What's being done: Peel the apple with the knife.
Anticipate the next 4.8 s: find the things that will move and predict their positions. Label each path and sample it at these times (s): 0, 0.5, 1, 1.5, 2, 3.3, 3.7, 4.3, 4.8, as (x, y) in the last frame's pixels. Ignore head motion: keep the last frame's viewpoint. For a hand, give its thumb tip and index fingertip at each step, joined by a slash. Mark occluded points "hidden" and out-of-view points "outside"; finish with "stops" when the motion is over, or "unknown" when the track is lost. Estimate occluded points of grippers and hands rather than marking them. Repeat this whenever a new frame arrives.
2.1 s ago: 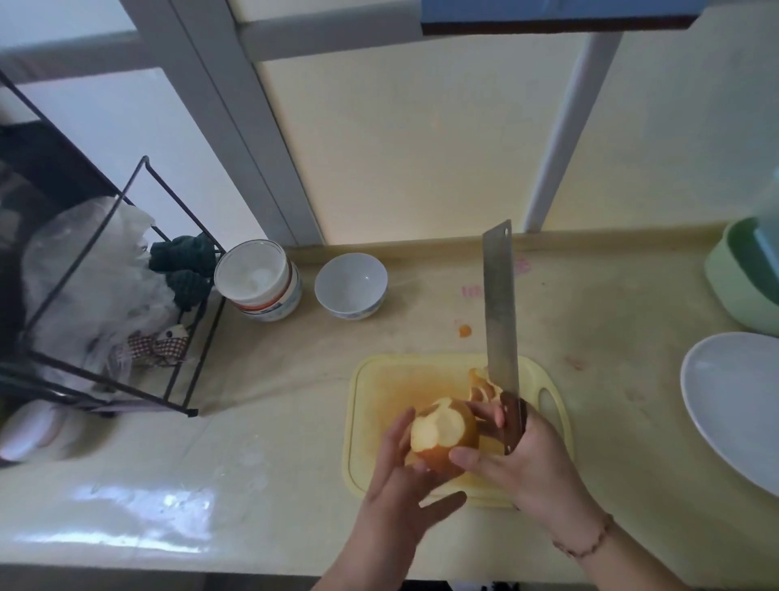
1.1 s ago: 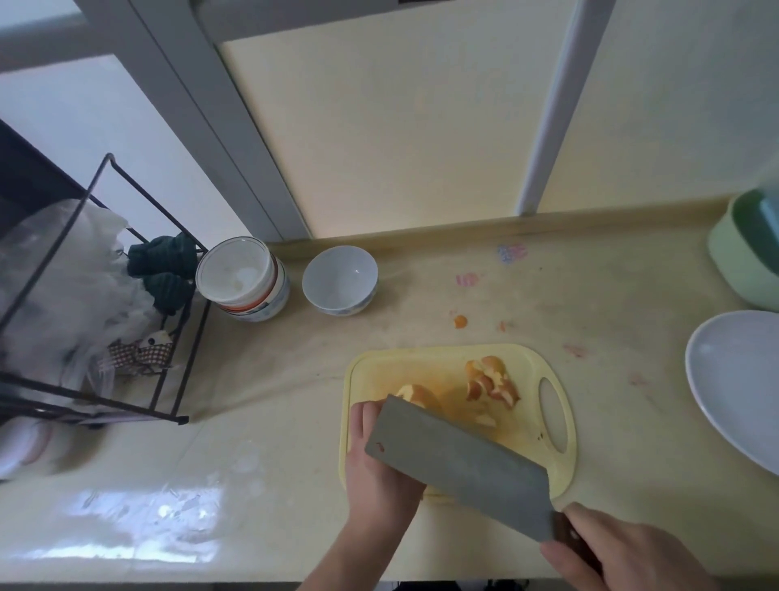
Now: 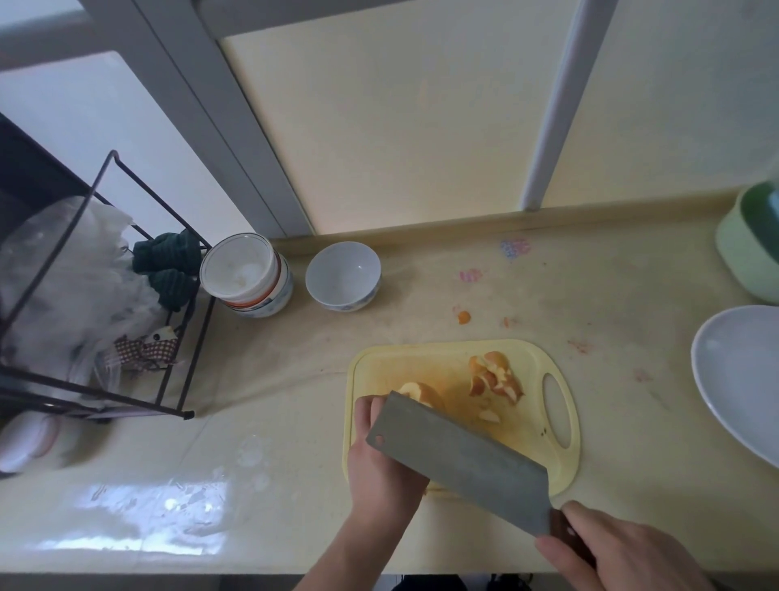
partly peeled apple: (417, 395) (438, 435) (427, 406) (442, 446) (434, 409) (435, 450) (436, 412) (433, 457) (430, 417)
cleaver with wooden handle: (476, 472) (512, 434) (493, 488) (506, 451) (502, 494) (517, 456) (500, 491) (506, 461) (494, 498)
left hand: (420, 450)/(412, 422) (463, 471)/(422, 427) (433, 443)/(422, 433) (472, 469)/(426, 435) (460, 454)/(436, 413) (447, 480)/(427, 427) (434, 454)/(427, 415) (448, 480)/(429, 426) (448, 463)/(418, 411)
right hand: (540, 515)/(575, 532) (594, 512)/(589, 521) (558, 531)/(612, 571) (592, 534)/(595, 534) (573, 558)/(627, 582) (599, 536)/(624, 545) (571, 548)/(620, 568) (588, 536)/(617, 548) (571, 567)/(611, 575)

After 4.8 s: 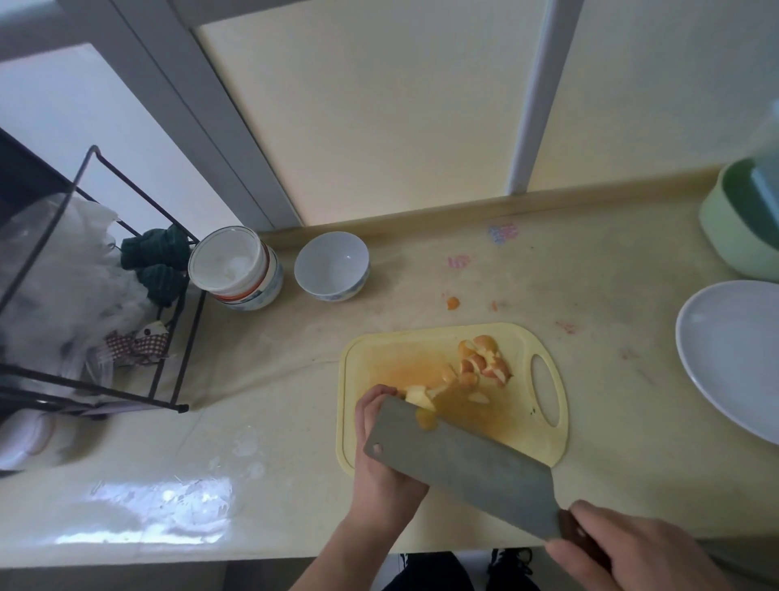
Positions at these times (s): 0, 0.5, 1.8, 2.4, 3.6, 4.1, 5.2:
partly peeled apple: (417, 398) (417, 392) (419, 392) (446, 429) hidden (400, 393) (395, 397)
cleaver with wooden handle: (480, 473) (485, 463) (479, 476) (479, 355) hidden (465, 458) (483, 464)
left hand: (437, 443)/(405, 393) (438, 430)/(418, 409) (425, 426)/(417, 402) (481, 451)/(424, 410) unknown
right hand: (553, 534)/(593, 541) (550, 510)/(601, 533) (546, 534)/(598, 564) (453, 447)/(479, 439) unknown

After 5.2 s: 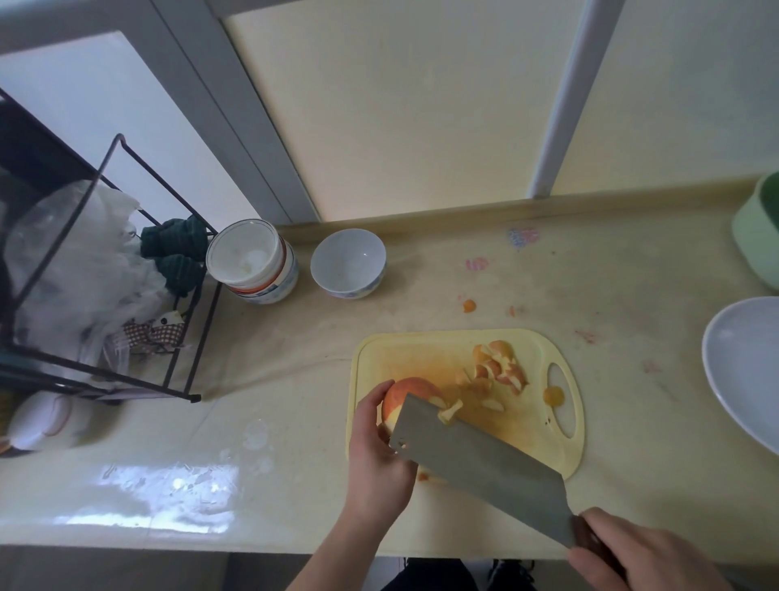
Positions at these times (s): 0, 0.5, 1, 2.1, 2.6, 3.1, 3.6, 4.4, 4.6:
partly peeled apple: (409, 400) (411, 399) (411, 407) (423, 407) (417, 402) (419, 410) (423, 393) (412, 417) (427, 414)
cleaver with wooden handle: (498, 474) (503, 470) (511, 475) (512, 465) (502, 457) (517, 425) (489, 456) (482, 444) (510, 416)
left hand: (420, 437)/(398, 388) (430, 437)/(407, 386) (438, 440)/(401, 387) (450, 437)/(419, 387) (438, 430)/(414, 384) (423, 439)/(405, 384) (444, 436)/(407, 387) (436, 437)/(404, 388) (439, 443)/(410, 393)
right hand: (567, 575)/(604, 543) (562, 533)/(608, 536) outside/(615, 548) (609, 554)/(617, 531) (591, 548)/(619, 540) (592, 500)/(599, 516) (563, 534)/(607, 548) (560, 516)/(580, 525) (568, 476)/(592, 512)

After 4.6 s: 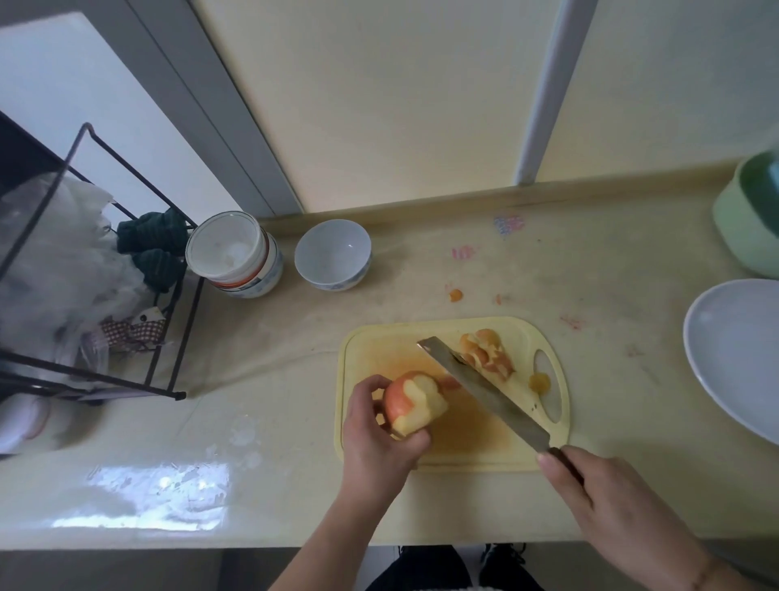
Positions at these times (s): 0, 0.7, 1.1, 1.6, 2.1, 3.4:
partly peeled apple: (414, 403) (412, 381) (417, 410) (423, 386) (413, 421) (417, 396)
cleaver with wooden handle: (495, 403) (471, 447) (502, 411) (468, 446) (467, 423) (466, 459)
left hand: (426, 432)/(397, 384) (433, 416)/(403, 387) (441, 433)/(400, 393) (430, 412)/(430, 412) (438, 440)/(409, 402) (428, 419)/(418, 399)
right hand: (552, 460)/(576, 495) (535, 504)/(586, 528) (579, 484)/(590, 503) (534, 502)/(586, 533) (529, 490)/(549, 508) (578, 572)/(580, 533)

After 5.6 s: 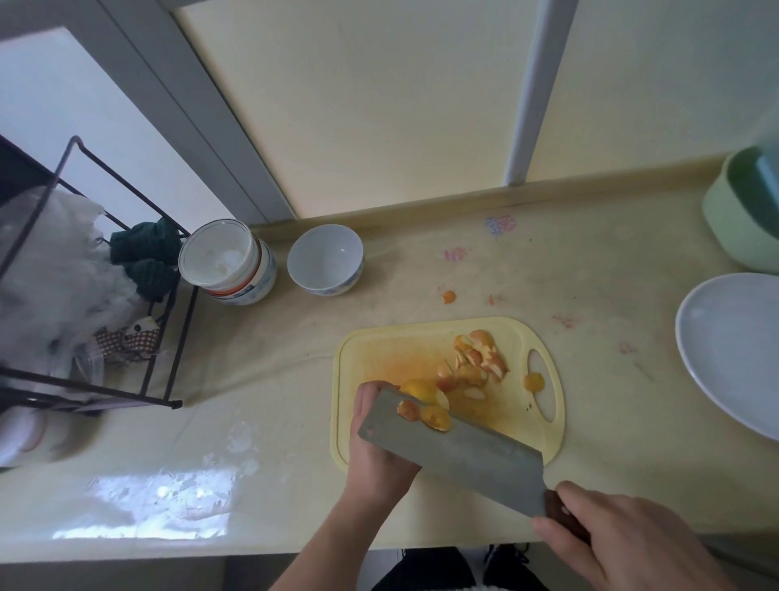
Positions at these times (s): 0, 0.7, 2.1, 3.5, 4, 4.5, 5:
partly peeled apple: (421, 395) hidden (425, 424) (407, 402) (416, 398) (413, 404) (418, 415)
cleaver with wooden handle: (470, 456) (474, 447) (497, 416) (497, 461) (494, 464) (500, 461) (517, 436)
left hand: (431, 424)/(415, 391) (430, 425)/(398, 391) (434, 458)/(411, 406) (440, 430)/(398, 386) (432, 425)/(403, 387) (444, 434)/(408, 393) (436, 448)/(405, 392)
right hand: (535, 501)/(585, 514) (536, 509)/(583, 519) (552, 471)/(575, 502) (600, 549)/(612, 525) (563, 513)/(615, 531) (592, 543)/(622, 533) (590, 506)/(617, 521)

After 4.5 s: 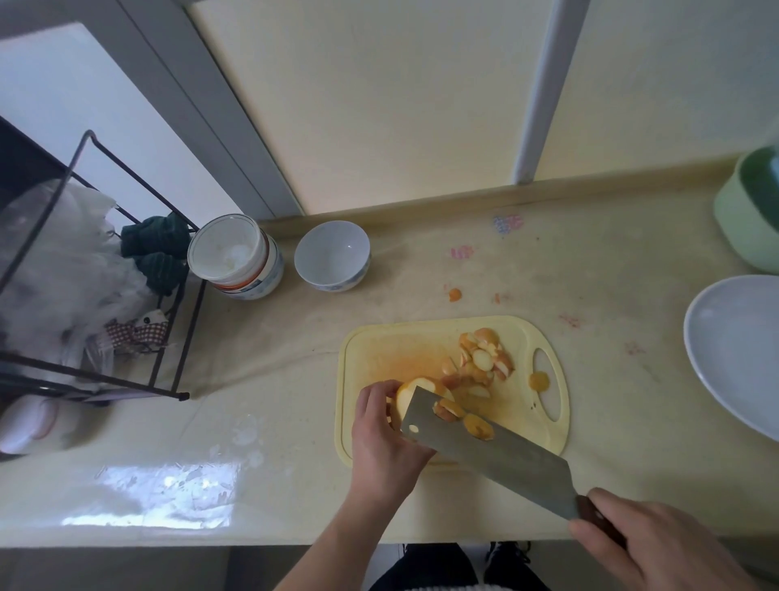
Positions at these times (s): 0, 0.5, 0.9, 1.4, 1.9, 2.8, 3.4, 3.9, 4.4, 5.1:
cleaver with wooden handle: (504, 458) (521, 434) (503, 465) (492, 450) (527, 416) (502, 464) (500, 456) (507, 437) (500, 454) (504, 446)
left hand: (449, 430)/(413, 389) (440, 444)/(410, 388) (444, 423)/(403, 385) (440, 426)/(400, 385) (437, 426)/(408, 380) (436, 425)/(408, 380) (443, 417)/(410, 377) (440, 427)/(415, 374) (444, 418)/(420, 375) (465, 427)/(433, 382)
right hand: (595, 541)/(625, 532) (593, 504)/(620, 521) (610, 561)/(618, 529) (573, 532)/(599, 527) (585, 483)/(614, 509) (596, 553)/(624, 538) (565, 508)/(617, 540) (579, 502)/(610, 518) (593, 538)/(617, 529) (594, 536)/(619, 529)

